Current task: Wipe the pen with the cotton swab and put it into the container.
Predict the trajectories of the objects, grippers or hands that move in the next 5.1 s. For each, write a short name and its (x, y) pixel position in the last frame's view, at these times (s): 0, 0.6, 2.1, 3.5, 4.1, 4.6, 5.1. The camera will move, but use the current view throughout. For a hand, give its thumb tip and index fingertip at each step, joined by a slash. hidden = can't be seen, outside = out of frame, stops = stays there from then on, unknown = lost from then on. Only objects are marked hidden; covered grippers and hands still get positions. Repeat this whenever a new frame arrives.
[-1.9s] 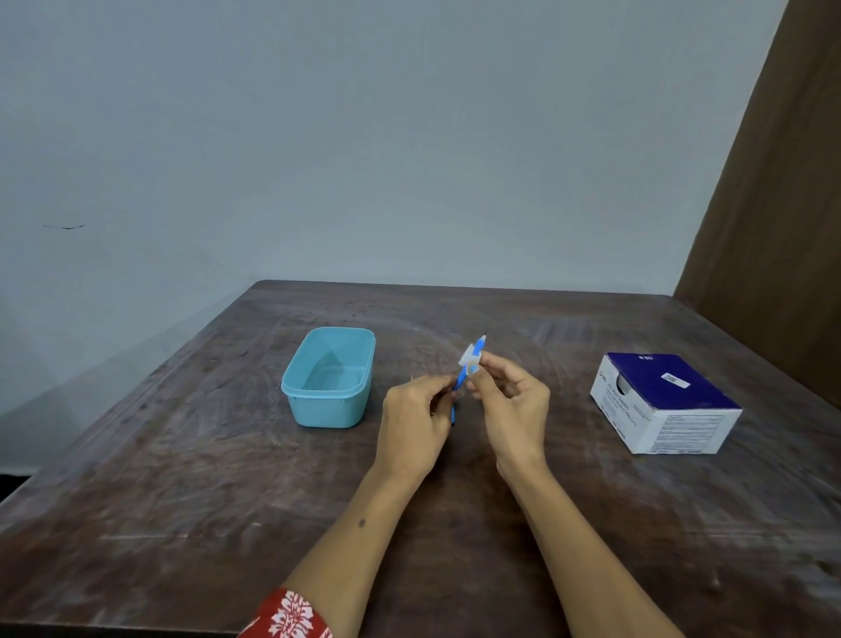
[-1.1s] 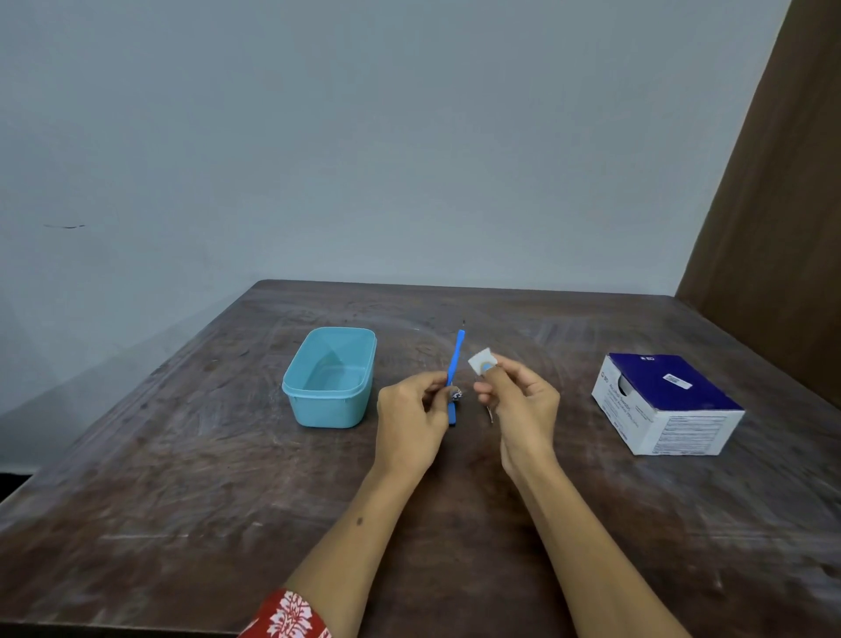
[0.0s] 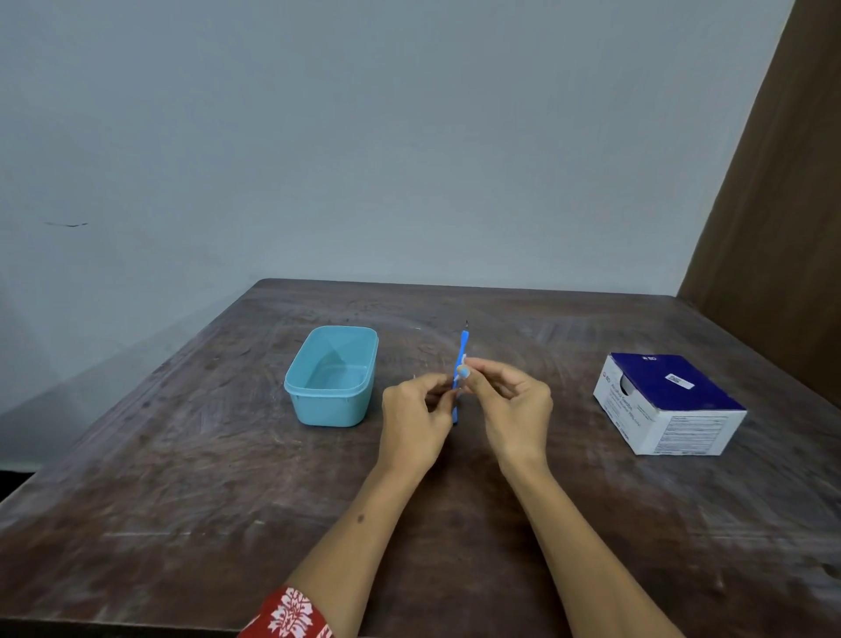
white cotton swab pad: (463, 370) (469, 366) (457, 376) (458, 392) stops
left hand: (456, 390)/(461, 373) (463, 396)/(470, 379) (454, 363)/(451, 350) (447, 364)/(446, 351) (446, 366)/(447, 352) (450, 367)/(448, 355) (456, 375)/(459, 363)
right hand: (464, 371)/(467, 360) (467, 369)/(474, 363) (450, 381)/(457, 370) (454, 393)/(455, 385) (455, 392)/(456, 385) (453, 392)/(458, 388) (455, 392)/(457, 392)

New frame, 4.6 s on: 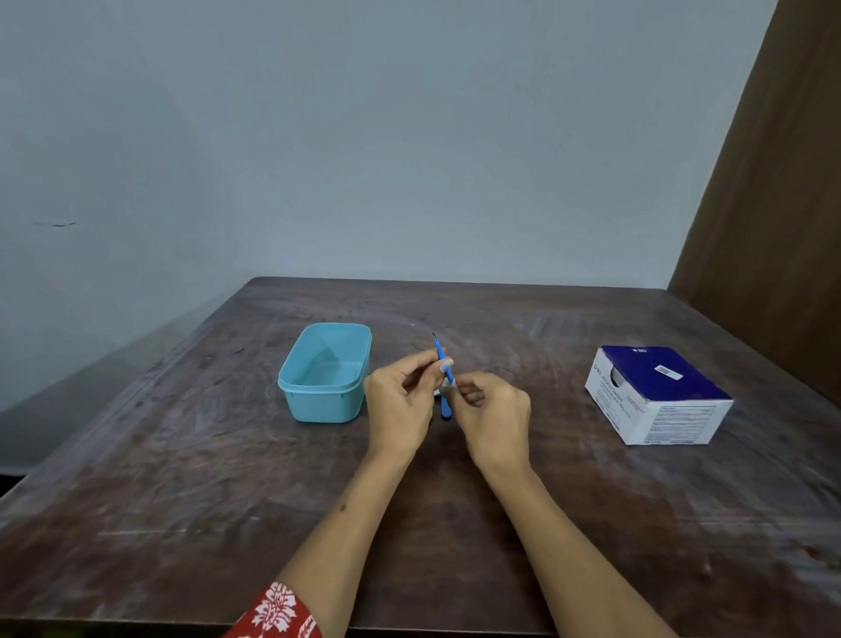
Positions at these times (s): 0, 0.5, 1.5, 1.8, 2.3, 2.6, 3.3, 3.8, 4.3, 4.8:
blue pen: (445, 366) (447, 365) (442, 362) (443, 361) (441, 358) (449, 356) (460, 364) stops
white cotton swab pad: (452, 384) (453, 384) (453, 383) (454, 384) (466, 358) (449, 358) (456, 357) (460, 360) (471, 351) (463, 360)
left hand: (443, 362)/(441, 349) (449, 369)/(451, 357) (439, 371)/(445, 355) (442, 371)/(447, 355) (439, 372)/(446, 353) (441, 377)/(451, 356) (451, 386)/(464, 373) stops
right hand: (447, 387)/(451, 382) (448, 387)/(451, 387) (449, 388)/(452, 385) (449, 386)/(451, 381) (470, 369)/(470, 349) (453, 370)/(456, 347) (467, 366)/(464, 351) (466, 364)/(482, 341) (473, 362)/(500, 336) (466, 363)/(473, 346)

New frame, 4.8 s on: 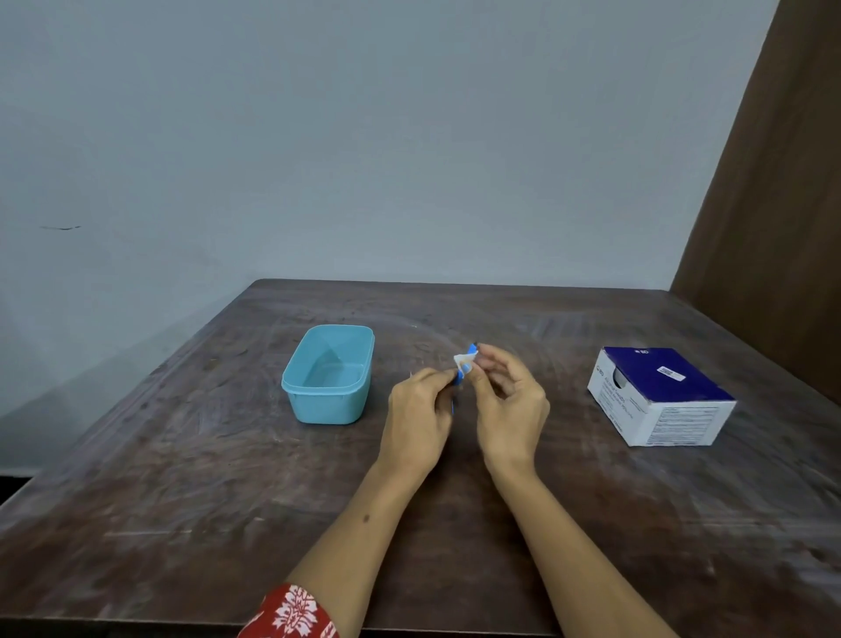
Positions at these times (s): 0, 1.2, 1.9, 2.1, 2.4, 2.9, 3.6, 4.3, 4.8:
blue pen: (465, 367) (463, 368) (463, 364) (468, 369) (471, 369) (467, 370) (474, 369) (471, 365) (447, 372)
white cotton swab pad: (465, 362) (463, 363) (460, 366) (469, 360) (476, 354) (468, 362) (484, 348) (470, 360) (450, 379)
left hand: (448, 388)/(462, 370) (443, 393)/(460, 371) (445, 394)/(460, 376) (450, 396)/(463, 381) (456, 398)/(464, 381) (453, 399)/(462, 382) (457, 396)/(463, 380) (451, 387)/(450, 356) (439, 357)/(440, 348)
right hand: (469, 365)/(476, 347) (461, 363)/(465, 358) (458, 365)/(462, 358) (466, 361)/(469, 355) (475, 354)/(478, 351) (466, 361)/(469, 358) (481, 350)/(482, 348) (468, 361)/(471, 354) (449, 388)/(449, 384)

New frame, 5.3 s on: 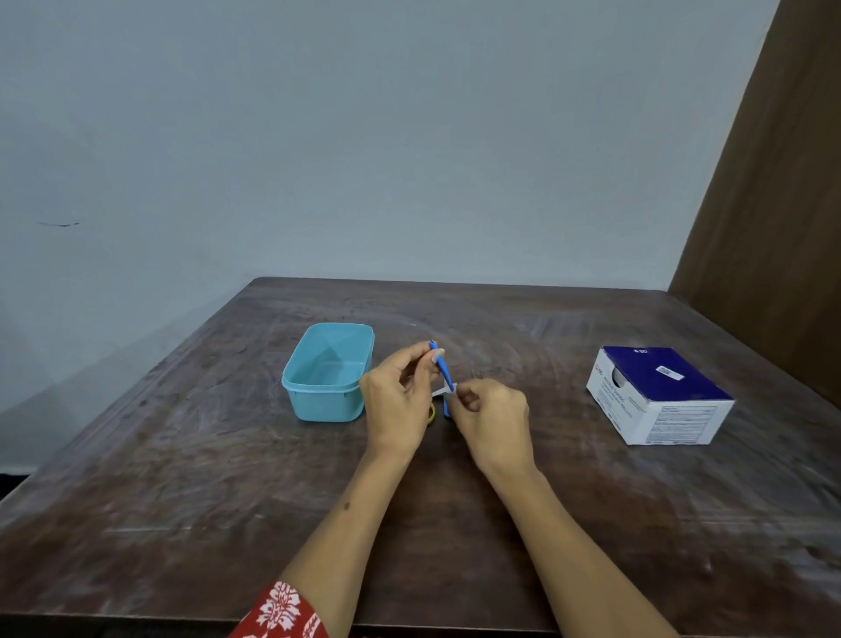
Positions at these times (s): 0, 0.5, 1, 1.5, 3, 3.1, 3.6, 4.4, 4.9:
blue pen: (444, 371) (441, 369) (443, 364) (442, 363) (449, 363) (446, 361) (441, 355) (473, 369) (460, 369)
white cotton swab pad: (453, 389) (446, 378) (450, 386) (448, 380) (454, 380) (450, 388) (448, 376) (485, 352) (464, 361)
left hand: (433, 351)/(432, 340) (431, 353)/(430, 339) (441, 360)/(441, 350) (440, 359)/(439, 345) (451, 368)/(450, 355) (445, 367)/(447, 354) (440, 363)/(442, 347) (457, 386)/(465, 368) (447, 381)/(454, 365)
right hand: (449, 394)/(451, 394) (445, 389)/(443, 380) (450, 392)/(449, 394) (446, 389)/(445, 382) (449, 386)/(452, 385) (449, 391)/(451, 395) (446, 387)/(445, 381) (482, 353)/(487, 341) (461, 362)/(463, 357)

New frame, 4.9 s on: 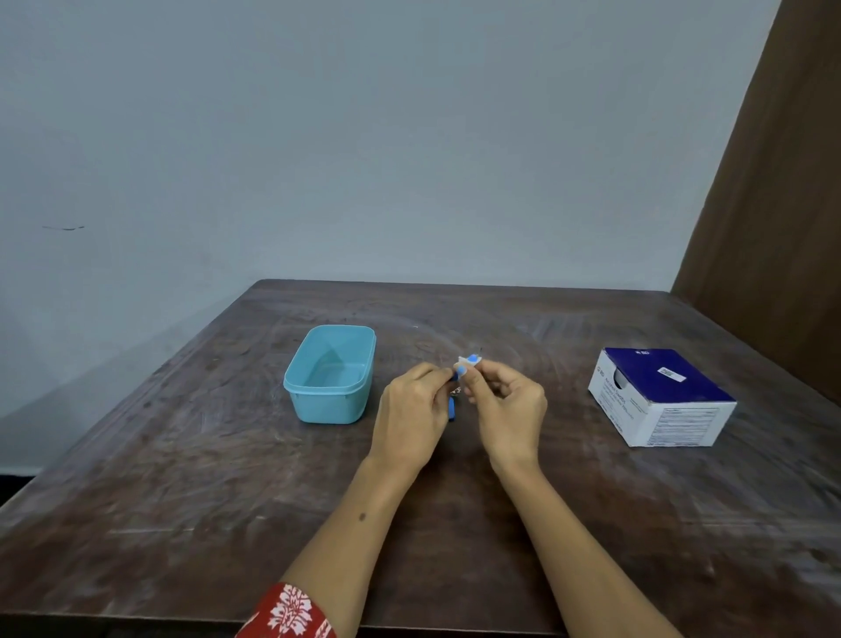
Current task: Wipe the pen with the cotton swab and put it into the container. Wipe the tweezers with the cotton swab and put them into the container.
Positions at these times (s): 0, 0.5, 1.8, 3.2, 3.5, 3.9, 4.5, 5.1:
blue pen: (461, 371) (466, 370) (358, 311) (350, 377) stops
white cotton swab pad: (465, 363) (474, 358) (521, 356) (533, 369) (528, 366) (500, 368) (479, 372) (465, 372)
metal tweezers: (484, 397) (484, 397) (484, 397) hidden hidden (473, 352) (463, 352) (465, 354)
left hand: (448, 382)/(455, 367) (453, 385)/(459, 367) (362, 310)/(357, 313) (488, 396)/(471, 386) (473, 396)/(475, 385) (464, 375)/(466, 377) (463, 385)/(465, 373) (461, 387)/(465, 376)
right hand: (462, 363)/(464, 358) (468, 358)/(473, 356) (524, 362)/(527, 350) (544, 371)/(546, 356) (537, 370)/(541, 358) (511, 366)/(510, 361) (485, 374)/(486, 369) (479, 375)/(493, 348)

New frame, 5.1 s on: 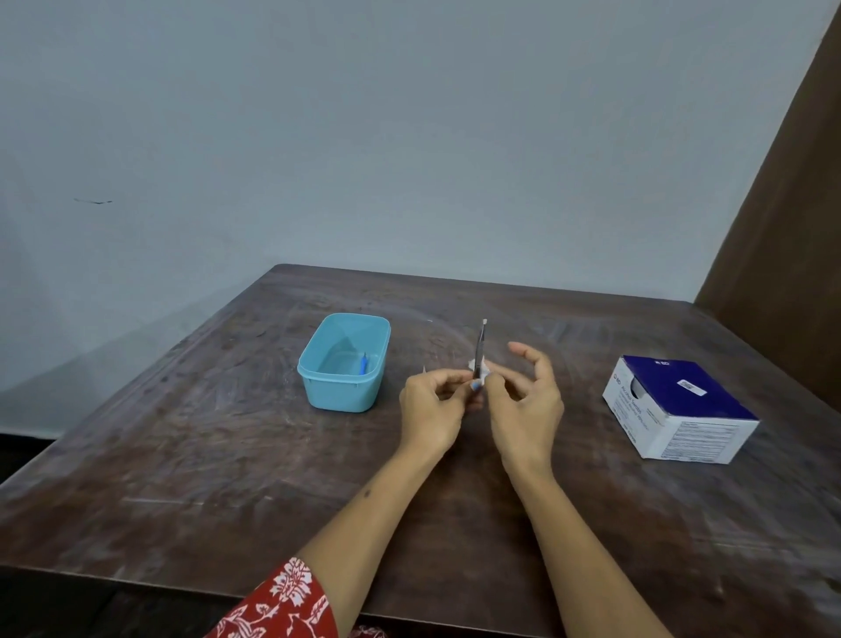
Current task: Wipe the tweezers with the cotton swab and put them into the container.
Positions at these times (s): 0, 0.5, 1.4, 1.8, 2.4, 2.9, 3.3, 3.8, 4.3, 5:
white cotton swab pad: (478, 370) (472, 369) (485, 359) (485, 359) (498, 356) (487, 365) (481, 370) (505, 356) (491, 367) (488, 365)
metal tweezers: (480, 351) (468, 346) (488, 358) (487, 358) (495, 366) (492, 360) (488, 358) (496, 374) (494, 363) (492, 361)
left hand: (473, 384)/(477, 373) (464, 380)/(469, 370) (478, 396)/(482, 387) (473, 393)/(481, 382) (476, 396)/(485, 387) (474, 393)/(484, 383) (472, 393)/(482, 383) (481, 403)/(485, 395) (476, 397)/(483, 387) (475, 398)/(481, 390)
right hand: (493, 374)/(508, 347) (475, 375)/(485, 359) (487, 363)/(499, 350) (481, 361)/(477, 364) (495, 354)/(491, 358) (483, 362)/(481, 368) (479, 365)/(476, 372) (500, 353)/(496, 361) (485, 361)/(483, 369) (480, 364)/(478, 369)

